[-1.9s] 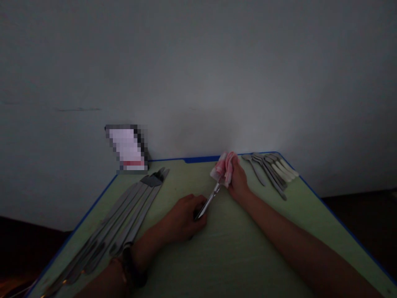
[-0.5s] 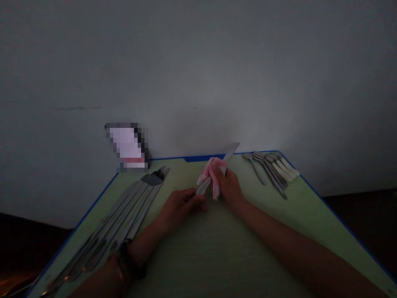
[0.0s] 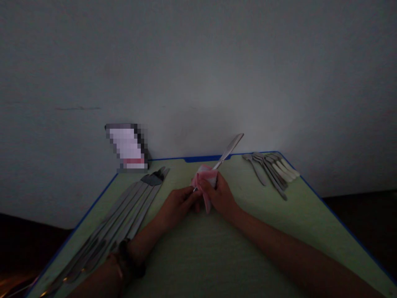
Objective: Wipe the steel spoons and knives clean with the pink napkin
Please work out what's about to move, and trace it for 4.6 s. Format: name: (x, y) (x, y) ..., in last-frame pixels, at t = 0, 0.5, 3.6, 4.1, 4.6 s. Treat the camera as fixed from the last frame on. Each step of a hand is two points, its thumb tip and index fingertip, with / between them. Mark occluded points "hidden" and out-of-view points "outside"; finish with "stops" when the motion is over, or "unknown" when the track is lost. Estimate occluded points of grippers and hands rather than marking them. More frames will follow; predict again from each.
steel table knife: (215, 168) (217, 168) (209, 177) stops
left hand: (202, 191)/(199, 207) (201, 191)/(203, 205) (204, 196)/(208, 198) (204, 196)/(207, 199) (204, 197)/(203, 203)
right hand: (202, 180)/(203, 176) (209, 175)/(206, 176) unknown

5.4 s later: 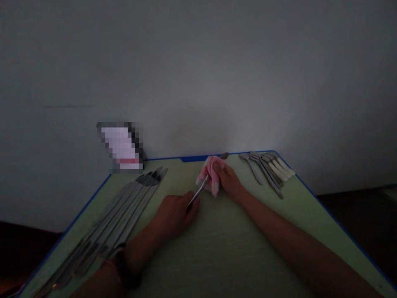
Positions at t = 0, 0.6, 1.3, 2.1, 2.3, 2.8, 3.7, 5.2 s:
pink napkin: (212, 171) (223, 165) (212, 172) (205, 175) (205, 175) (205, 174) (213, 171) (206, 177)
right hand: (215, 164)/(210, 169) (235, 154)/(223, 162) (220, 161)/(211, 166) (209, 168)/(206, 170) (208, 169)/(205, 171) (211, 165)/(206, 166) (217, 161)/(211, 165) (214, 162)/(203, 167)

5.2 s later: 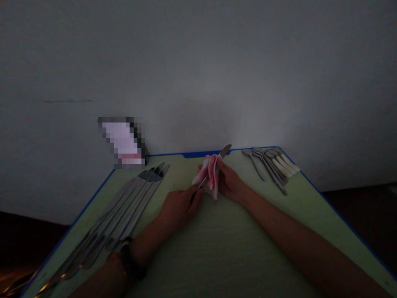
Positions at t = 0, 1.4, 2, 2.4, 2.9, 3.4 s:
right hand: (217, 158)/(206, 162) (212, 162)/(205, 169) (210, 168)/(203, 171) (209, 169)/(203, 171) (210, 173)/(205, 167) (210, 169)/(204, 168)

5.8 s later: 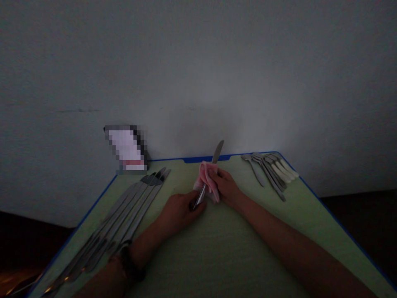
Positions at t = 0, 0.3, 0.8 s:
pink napkin: (208, 179) (210, 175) (202, 187)
left hand: (204, 205)/(199, 207) (202, 201)/(196, 209) (199, 196)/(194, 214)
right hand: (208, 171)/(205, 172) (214, 165)/(210, 167) (203, 182)/(200, 181)

